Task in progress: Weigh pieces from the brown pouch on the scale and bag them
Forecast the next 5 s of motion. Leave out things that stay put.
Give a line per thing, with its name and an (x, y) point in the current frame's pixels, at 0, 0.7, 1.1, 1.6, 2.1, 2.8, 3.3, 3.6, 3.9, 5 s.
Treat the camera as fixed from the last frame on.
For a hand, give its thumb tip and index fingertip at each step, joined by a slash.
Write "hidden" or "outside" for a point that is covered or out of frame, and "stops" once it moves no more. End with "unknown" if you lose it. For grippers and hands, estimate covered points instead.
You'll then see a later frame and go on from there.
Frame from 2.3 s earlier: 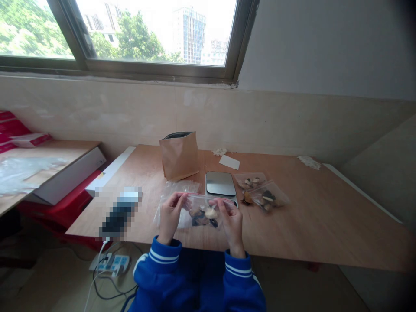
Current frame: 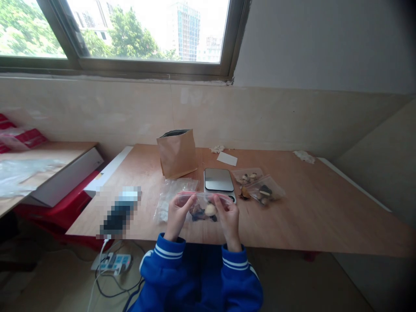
filled clear zip bag: (203, 209) (199, 203) (199, 204) (199, 201) (200, 198) (200, 200) (198, 200) (202, 201) (245, 206) (286, 203)
filled clear zip bag: (265, 191) (265, 191) (265, 191) (265, 191) (265, 191) (265, 191) (265, 191) (265, 191) (265, 191) (268, 181)
left hand: (196, 196)/(197, 195) (198, 197)/(200, 198) (196, 193)/(197, 194) (193, 187)/(196, 189) (197, 189)/(197, 190) (194, 187)/(195, 188) (178, 181)/(186, 186) (180, 182)/(188, 189) (197, 188)/(203, 193) (173, 140)/(175, 140)
right hand: (216, 196)/(213, 197) (204, 196)/(201, 198) (203, 192)/(200, 196) (204, 189)/(202, 194) (205, 188)/(204, 192) (208, 187)/(204, 191) (215, 187)/(211, 190) (223, 185)/(216, 190) (265, 182)/(257, 191) (244, 179)/(240, 174)

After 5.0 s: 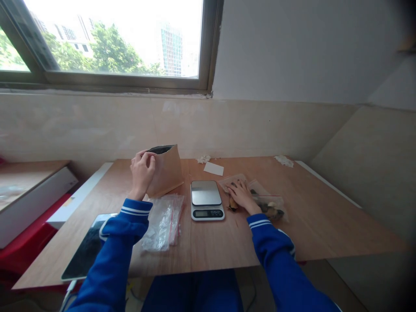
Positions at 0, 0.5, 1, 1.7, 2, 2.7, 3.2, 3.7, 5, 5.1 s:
brown paper pouch: (164, 170) (164, 171) (163, 173) (174, 184) (174, 189) (173, 191) (173, 191) (174, 191) (174, 187) (173, 185)
filled clear zip bag: (252, 191) (263, 196) (260, 195) stops
orange-brown dried peel piece: (232, 204) (232, 204) (232, 205) (208, 194) (199, 190) stops
left hand: (153, 157)/(156, 156) (150, 159)/(154, 157) (148, 159)/(150, 162) (161, 183)/(162, 183) (163, 192)/(166, 191) (169, 206)/(174, 201) (169, 204)/(173, 199) (174, 205)/(177, 199) (161, 192)/(162, 187) (158, 189)/(159, 185)
right hand: (230, 189)/(226, 184) (250, 186)/(252, 181) (233, 206)/(229, 199) (206, 194)/(203, 186) (183, 206)/(171, 200) (156, 197)/(158, 193) (170, 205)/(165, 196) (172, 205)/(167, 199) (207, 200)/(205, 194) (208, 198)/(207, 193)

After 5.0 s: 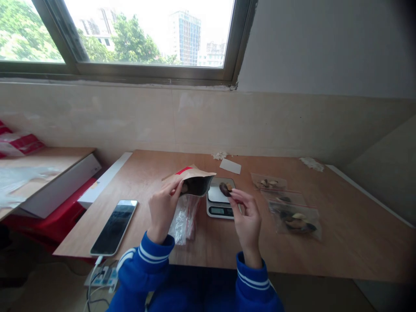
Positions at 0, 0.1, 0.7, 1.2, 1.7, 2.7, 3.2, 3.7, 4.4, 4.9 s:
round pale dried piece: hidden hidden hidden hidden (199, 200) (229, 193) stops
left hand: (181, 185)/(182, 180) (178, 181)/(179, 177) (182, 191)/(183, 187) (183, 195)/(185, 190) (184, 194)/(185, 188) (179, 183)/(178, 179) (181, 190)/(181, 185) (181, 198)/(180, 192) (177, 196)/(176, 192) (176, 189)/(175, 186)
right hand: (228, 198)/(226, 191) (228, 196)/(226, 190) (194, 198)/(182, 196) (170, 186)/(169, 181) (193, 202)/(193, 201) (235, 180)/(229, 184) (201, 201)/(190, 198) (176, 187)/(173, 185) (181, 194)/(175, 186) (218, 199)/(218, 198)

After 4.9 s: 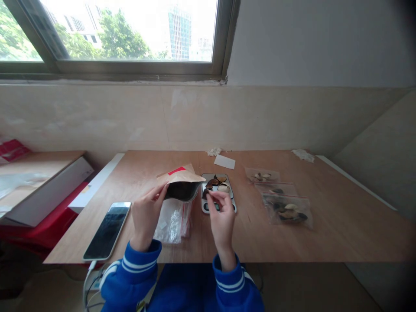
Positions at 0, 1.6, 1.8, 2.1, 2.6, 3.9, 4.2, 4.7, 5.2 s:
brown paper pouch: (181, 182) (182, 183) (182, 181) (184, 180) (175, 166) (171, 159) stops
small pale dried slice: hidden hidden hidden hidden (206, 176) hidden (209, 165) (206, 178) (206, 178)
left hand: (167, 188)/(167, 185) (173, 201)/(174, 192) (172, 196)/(172, 191) (170, 189)/(170, 184) (161, 158)/(160, 156) (183, 212)/(181, 212) (183, 212)/(182, 213) (182, 213)/(180, 219) (185, 212)/(182, 220)

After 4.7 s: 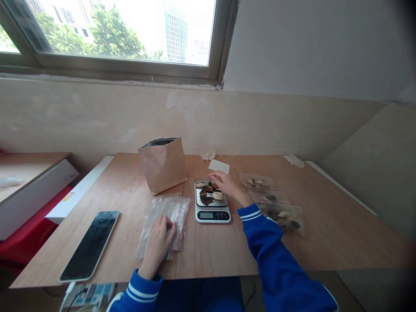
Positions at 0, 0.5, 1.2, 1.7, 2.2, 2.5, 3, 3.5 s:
orange-brown dried peel piece: (216, 185) (216, 185) (216, 185) (216, 185) (213, 186) (210, 187) (205, 188) hidden
dark brown dried piece: (207, 200) (207, 200) (207, 200) (207, 200) (207, 200) (207, 200) (201, 193) hidden
empty clear zip bag: (165, 224) (166, 227) (170, 226) (186, 211) (171, 214) (174, 213) (176, 210) (181, 211)
left hand: (175, 223)/(173, 229) (178, 224)/(175, 232) (163, 220)/(162, 230) (182, 201)/(179, 209) (168, 197)/(165, 207) (170, 195)/(167, 205) (172, 197)/(171, 205) (174, 196)/(178, 196)
right hand: (213, 176)/(208, 177) (183, 227)/(180, 226) (199, 223)/(194, 223) (199, 205)/(200, 198) (202, 202)/(203, 187) (202, 200)/(202, 187) (195, 194)/(194, 189) (200, 180)/(195, 178)

